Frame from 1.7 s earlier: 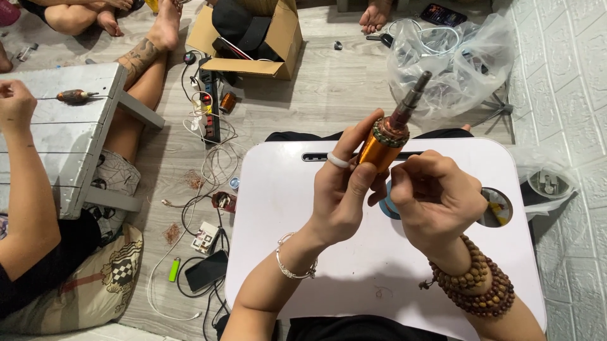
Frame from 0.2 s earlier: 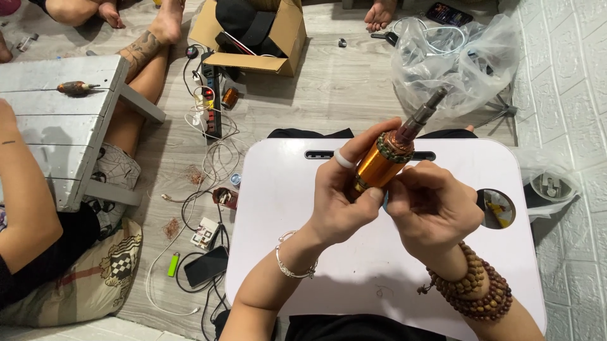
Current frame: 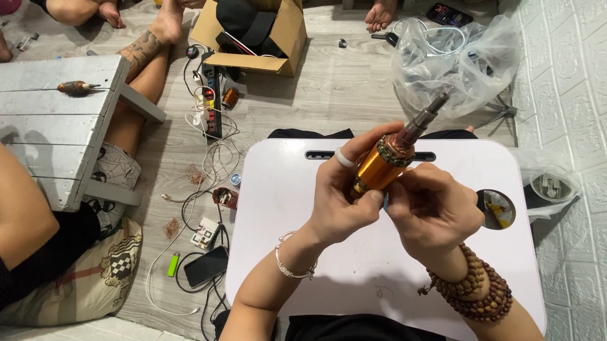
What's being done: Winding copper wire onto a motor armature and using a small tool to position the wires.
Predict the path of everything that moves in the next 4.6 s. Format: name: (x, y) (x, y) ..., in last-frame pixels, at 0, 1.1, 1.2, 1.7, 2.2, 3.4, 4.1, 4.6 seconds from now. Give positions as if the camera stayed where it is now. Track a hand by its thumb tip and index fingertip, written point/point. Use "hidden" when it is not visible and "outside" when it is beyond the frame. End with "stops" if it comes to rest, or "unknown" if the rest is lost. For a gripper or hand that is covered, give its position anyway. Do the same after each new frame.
copper-wound motor armature with steel shaft: (392, 155) (405, 149) (405, 148) (403, 144) (406, 142) (406, 145) (400, 143) (396, 143)
left hand: (378, 187)/(392, 129) (388, 183)/(397, 128) (388, 183)/(398, 127) (375, 170)/(395, 126) (382, 167)/(401, 122) (379, 175)/(401, 127) (381, 168)/(394, 130) (366, 156)/(391, 127)
right hand: (393, 185)/(403, 178) (398, 180)/(408, 178) (401, 179)/(410, 180) (403, 179)/(412, 182) (399, 175)/(407, 177) (401, 178)/(407, 175) (396, 177)/(406, 172) (398, 172)/(405, 169)

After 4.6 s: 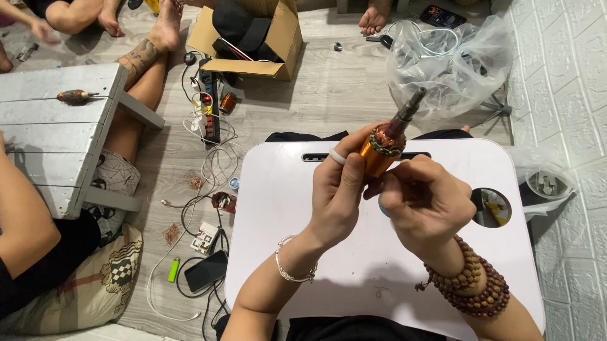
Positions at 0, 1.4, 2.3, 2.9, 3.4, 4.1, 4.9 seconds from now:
copper-wound motor armature with steel shaft: (385, 144) (387, 147) (391, 149) (392, 141) (393, 142) (394, 147) (390, 156)
left hand: (356, 158)/(381, 129) (363, 166)/(383, 139) (370, 170)/(383, 135) (375, 172)/(387, 120) (375, 176)/(387, 122) (370, 180)/(390, 126) (379, 191)/(385, 136)
right hand: (389, 172)/(396, 169) (386, 179)/(396, 173) (389, 181)/(397, 180) (395, 175)/(404, 181) (395, 178)/(406, 183) (400, 180)/(410, 183) (392, 186)/(401, 175)

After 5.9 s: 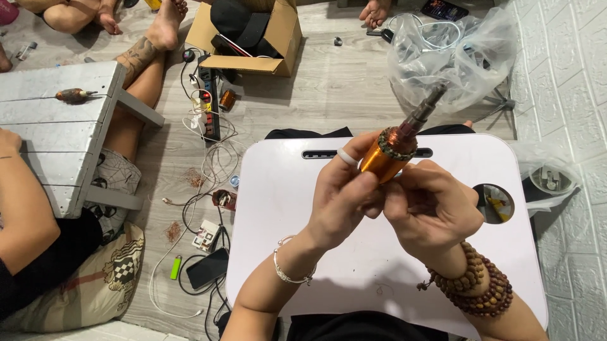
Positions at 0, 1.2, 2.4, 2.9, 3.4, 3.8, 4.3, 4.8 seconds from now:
left hand: (370, 176)/(386, 137) (365, 162)/(385, 132) (374, 172)/(387, 137) (364, 163)/(397, 138) (351, 155)/(383, 127) (372, 174)/(389, 136) (361, 165)/(382, 129) (369, 178)/(381, 139)
right hand: (395, 179)/(400, 170) (391, 175)/(396, 177) (391, 177)/(401, 169) (388, 172)/(399, 180) (385, 174)/(393, 180) (380, 172)/(389, 178) (386, 171)/(394, 179) (382, 172)/(396, 183)

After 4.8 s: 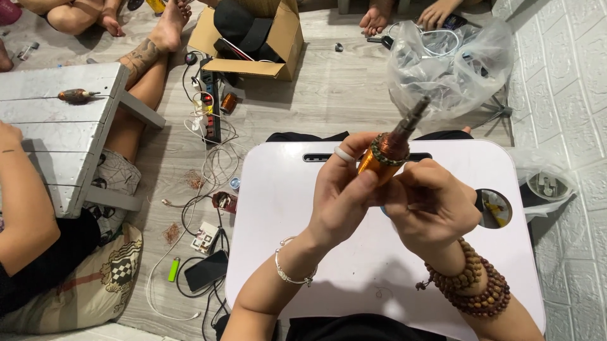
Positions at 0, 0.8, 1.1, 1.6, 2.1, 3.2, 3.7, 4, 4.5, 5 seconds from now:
copper-wound motor armature with steel shaft: (388, 152) (392, 148) (393, 150) (395, 152) (398, 153) stops
left hand: (373, 180)/(384, 142) (371, 188)/(393, 132) (373, 189)/(388, 137) (372, 193)/(387, 142) (369, 189)/(390, 140) (361, 177)/(388, 144) (369, 171)/(391, 136) (374, 187)/(391, 140) (386, 193)/(391, 138) (383, 191)/(390, 139)

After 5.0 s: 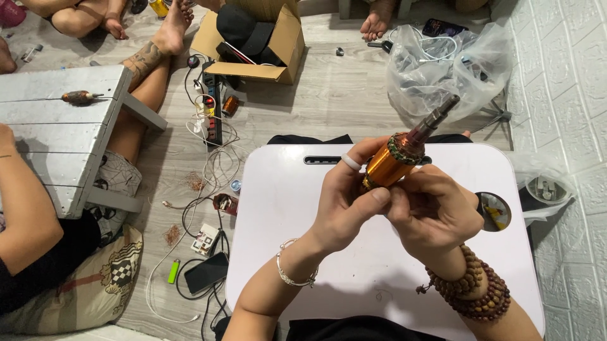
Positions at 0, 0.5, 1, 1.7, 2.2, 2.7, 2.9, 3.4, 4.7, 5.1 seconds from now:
copper-wound motor armature with steel shaft: (399, 155) (406, 145) (401, 156) (397, 164) (390, 160) (391, 160) (394, 163) (391, 170) (397, 147) (389, 145)
left hand: (383, 192)/(390, 141) (392, 172)/(389, 123) (384, 183)/(383, 143) (384, 194)/(378, 151) (373, 188)/(374, 144) (360, 181)/(381, 142) (362, 189)/(389, 142) (365, 189)/(389, 149) (375, 170)/(389, 137) (366, 169)/(381, 131)
right hand: (390, 179)/(400, 181) (394, 175)/(404, 179) (498, 146)/(499, 140) (405, 191)/(403, 167) (391, 200)/(389, 194) (389, 196)/(390, 194) (389, 194)/(388, 192) (389, 198)/(390, 192) (397, 177)/(400, 183) (394, 174)/(394, 180)

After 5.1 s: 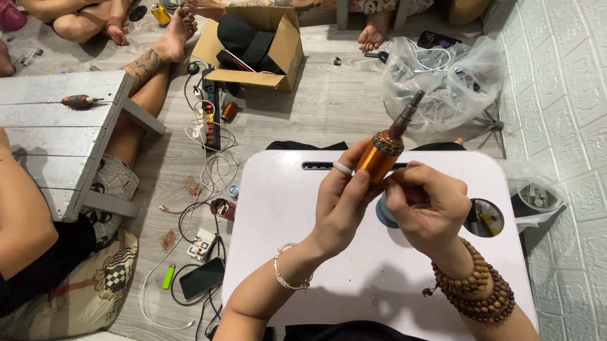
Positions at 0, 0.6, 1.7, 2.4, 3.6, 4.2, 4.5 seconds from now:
left hand: (362, 174)/(376, 138) (364, 176)/(380, 139) (363, 177)/(380, 136) (373, 186)/(382, 139) (367, 190)/(383, 141) (374, 193)/(381, 148) (373, 176)/(383, 137)
right hand: (388, 180)/(388, 186) (384, 181)/(385, 183) (374, 180)/(379, 190) (382, 186)/(389, 196) (381, 184)/(388, 190) (380, 187)/(384, 193) (381, 183)/(389, 190)

